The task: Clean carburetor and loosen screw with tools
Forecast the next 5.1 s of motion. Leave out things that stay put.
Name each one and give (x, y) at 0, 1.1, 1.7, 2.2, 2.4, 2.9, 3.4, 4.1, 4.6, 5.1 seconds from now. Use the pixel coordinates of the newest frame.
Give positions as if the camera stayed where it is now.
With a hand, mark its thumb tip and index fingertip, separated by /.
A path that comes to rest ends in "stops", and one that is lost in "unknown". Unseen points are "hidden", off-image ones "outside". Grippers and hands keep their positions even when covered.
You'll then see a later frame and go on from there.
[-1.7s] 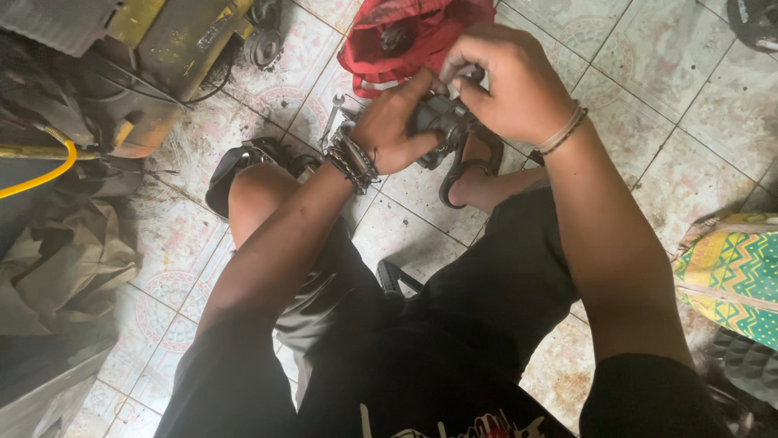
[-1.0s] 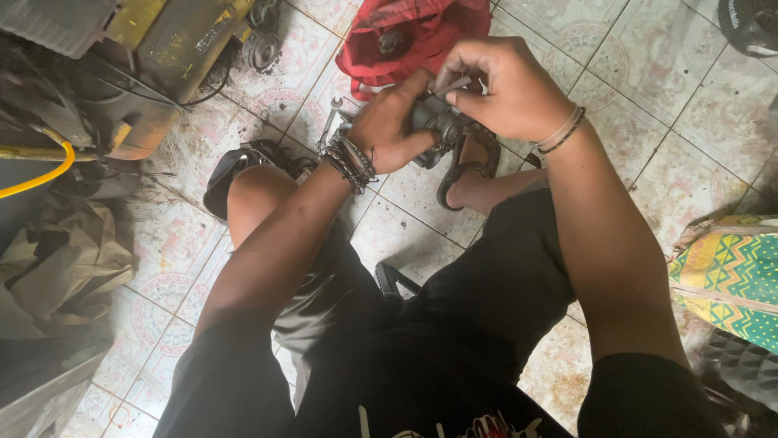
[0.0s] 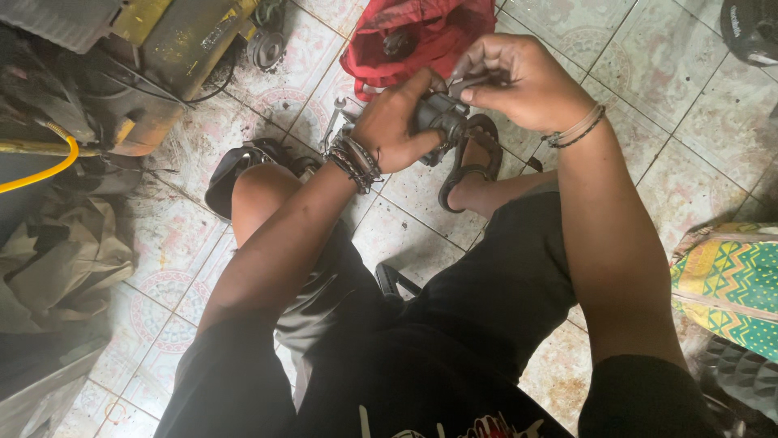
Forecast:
grey metal carburetor: (438, 118) (435, 115) (434, 115) (435, 116) (433, 116) (431, 110) (428, 101) (429, 101) (432, 105) (426, 93)
small thin grey scraping tool: (468, 83) (462, 105) (459, 101) (460, 102) (444, 86) (458, 98) (454, 89) (455, 92) (455, 94) (450, 78)
left hand: (439, 135)/(438, 100) (440, 136)/(437, 93) (441, 136)/(435, 94) (439, 138)/(433, 92) (436, 131)/(430, 92) (434, 131)/(428, 88) (435, 124)/(415, 74) (438, 127)/(421, 66) (440, 133)/(425, 76) (437, 117)/(414, 63)
right hand: (462, 98)/(456, 80) (462, 112)/(455, 110) (459, 110)/(456, 108) (462, 108)/(455, 108) (452, 84)/(454, 82) (460, 103)/(454, 99) (461, 93)/(455, 94) (461, 94)/(461, 94) (461, 99)/(450, 98) (455, 79)/(449, 78)

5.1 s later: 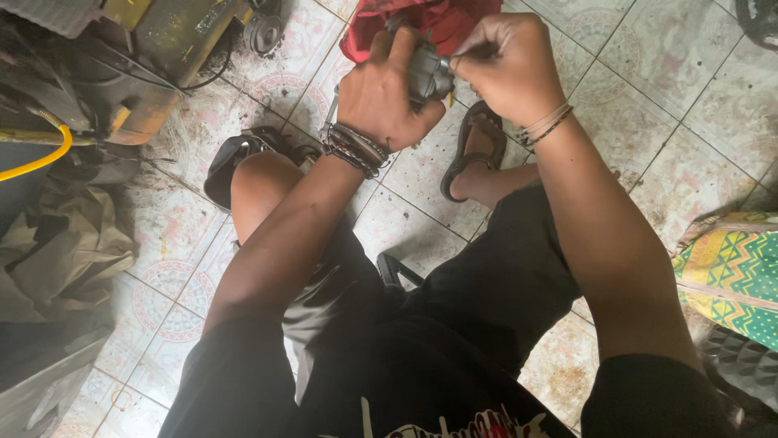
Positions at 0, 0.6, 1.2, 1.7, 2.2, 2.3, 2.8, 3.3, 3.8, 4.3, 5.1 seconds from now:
grey metal carburetor: (427, 75) (427, 75) (436, 86) (431, 90) (437, 99) (437, 102) (435, 105) (433, 108) (432, 102) (436, 108) (432, 103)
small thin grey scraping tool: (452, 60) (460, 46) (452, 69) (463, 52) (462, 76) (462, 78) (461, 70) (460, 95) (462, 74) (456, 94) (460, 94)
left hand: (439, 102)/(414, 44) (439, 98)/(413, 48) (443, 116)/(425, 55) (435, 105)/(426, 63) (440, 116)/(437, 73) (439, 118)/(440, 75) (436, 121)/(440, 83) (435, 137)/(433, 85) (436, 118)/(429, 78) (438, 134)/(428, 83) (435, 126)/(437, 80)
right hand: (458, 61)/(452, 60) (452, 39)/(464, 40) (449, 71)/(453, 72) (469, 52)/(466, 38) (464, 82)/(461, 76) (463, 84)/(461, 79) (465, 74)/(465, 71) (459, 108)/(455, 103) (462, 78)/(457, 80) (465, 104)/(448, 98) (462, 101)/(455, 96)

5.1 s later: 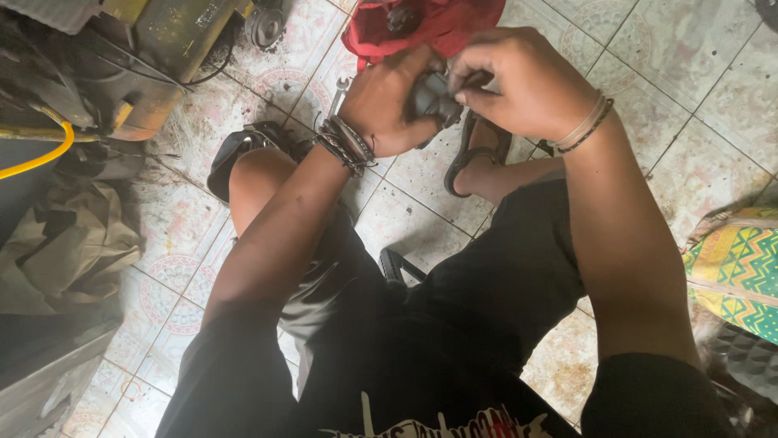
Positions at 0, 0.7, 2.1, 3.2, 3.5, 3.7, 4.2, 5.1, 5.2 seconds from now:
grey metal carburetor: (433, 97) (440, 112) (427, 77) (430, 72) (433, 73) (434, 75) (438, 95) (427, 89) (425, 93)
small thin grey scraping tool: (462, 88) (467, 104) (460, 64) (463, 42) (464, 36) (466, 36) (462, 82) (453, 83) (455, 79)
left hand: (436, 121)/(438, 73) (442, 139)/(444, 89) (435, 108)/(421, 45) (439, 103)/(430, 43) (440, 98)/(433, 42) (442, 103)/(438, 45) (444, 123)/(442, 67) (431, 119)/(432, 64) (429, 119)/(427, 70)
right hand: (464, 95)/(456, 90) (473, 108)/(467, 110) (455, 75)/(453, 69) (449, 43)/(449, 23) (467, 39)/(469, 24) (465, 41)/(465, 30) (467, 89)/(461, 87) (460, 87)/(455, 85) (453, 94)/(448, 92)

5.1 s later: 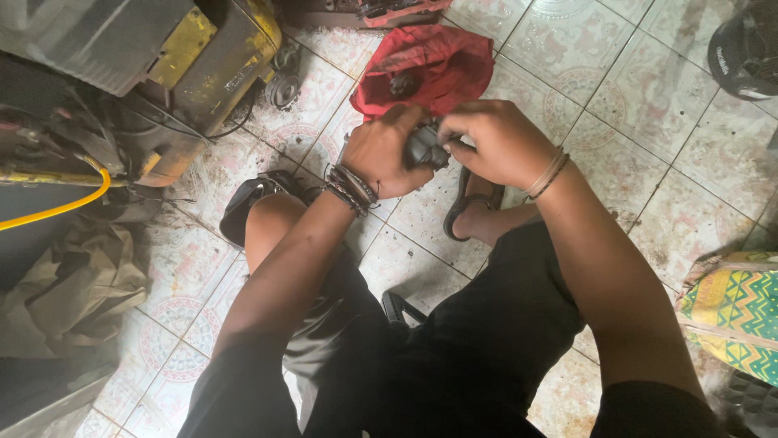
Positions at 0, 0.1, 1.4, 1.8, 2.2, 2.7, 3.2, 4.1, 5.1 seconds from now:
grey metal carburetor: (424, 145) (423, 148) (429, 132) (432, 141) (433, 139) (434, 139) (422, 129) (416, 128) (415, 128)
small thin grey scraping tool: (446, 140) (447, 137) (462, 100) (450, 124) (451, 116) (471, 95) (487, 74) (441, 107) (437, 103)
left hand: (428, 169)/(428, 125) (426, 169)/(424, 130) (433, 157)/(421, 106) (439, 166)/(424, 112) (437, 166)/(414, 116) (437, 171)/(428, 101) (408, 147)/(411, 87) (397, 119)/(411, 90) (395, 120)/(407, 94)
right hand: (452, 144)/(447, 142) (447, 149)/(442, 148) (460, 105)/(463, 97) (456, 130)/(452, 127) (455, 118)/(457, 117) (472, 93)/(477, 89) (489, 67)/(498, 65) (442, 107)/(439, 102) (447, 112)/(427, 103)

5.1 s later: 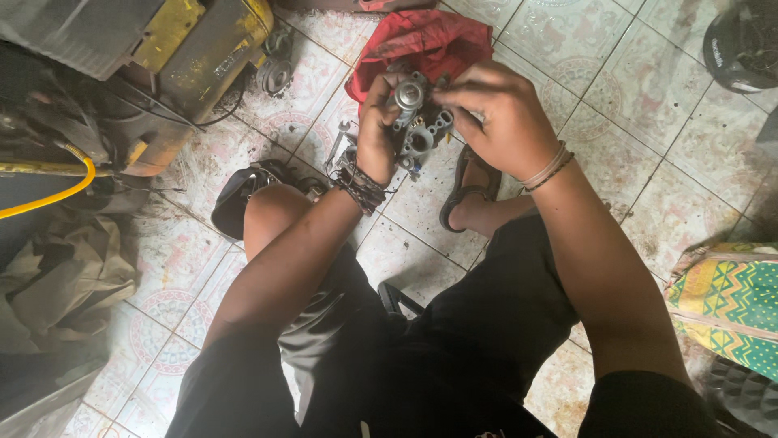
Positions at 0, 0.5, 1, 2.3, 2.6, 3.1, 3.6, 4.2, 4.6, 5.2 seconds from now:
grey metal carburetor: (418, 119) (412, 114) (430, 129) (432, 128) (431, 127) (428, 122) (430, 123) (436, 128) (437, 131) (431, 127)
small thin grey scraping tool: (442, 95) (463, 89) (467, 88) (450, 120) (456, 122) (462, 109) (455, 121) (454, 126) (470, 108) (462, 115)
left hand: (397, 111)/(410, 83) (382, 105)/(409, 81) (419, 137)/(429, 96) (435, 161)/(423, 89) (438, 158)/(423, 83) (433, 154)/(418, 82) (435, 154)/(421, 84) (439, 157)/(425, 90) (440, 158)/(423, 101) (437, 151)/(425, 94)
right hand: (453, 104)/(432, 94) (482, 90)/(463, 87) (484, 95)/(466, 82) (462, 126)/(445, 116) (464, 123)/(445, 116) (474, 110)/(456, 106) (463, 118)/(449, 123) (465, 120)/(458, 126) (482, 110)/(468, 112) (465, 117)/(454, 99)

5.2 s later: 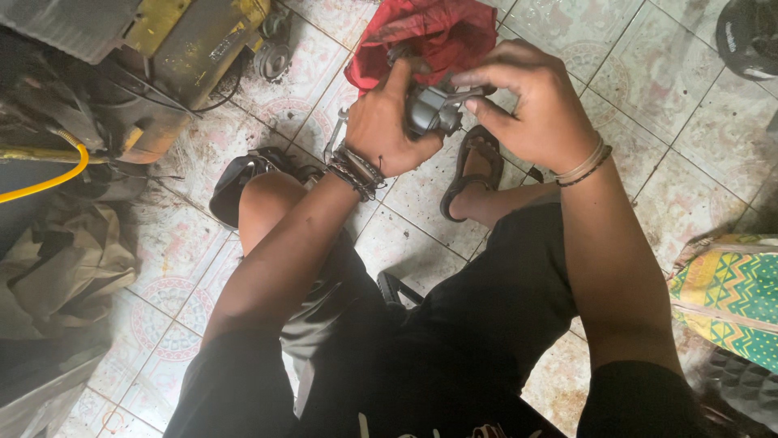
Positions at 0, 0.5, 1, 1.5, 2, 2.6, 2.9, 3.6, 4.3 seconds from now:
grey metal carburetor: (432, 111) (431, 114) (430, 118) (438, 128) (436, 124) (432, 120) (430, 122) (434, 122) (434, 117)
small thin grey scraping tool: (463, 97) (457, 113) (458, 121) (460, 122) (462, 122) (460, 113) (457, 122) (465, 108) (463, 109)
left hand: (438, 135)/(426, 76) (439, 140)/(422, 75) (438, 141)/(433, 97) (438, 152)/(438, 104) (442, 150)/(438, 99) (437, 140)/(427, 106) (439, 146)/(430, 106) (438, 147)/(427, 98) (439, 142)/(424, 91)
right hand: (467, 100)/(456, 80) (467, 111)/(458, 110) (459, 116)/(456, 114) (490, 103)/(495, 108) (466, 128)/(469, 125) (465, 113)/(465, 110) (469, 121)/(459, 122) (463, 115)/(460, 114) (459, 118)/(457, 112)

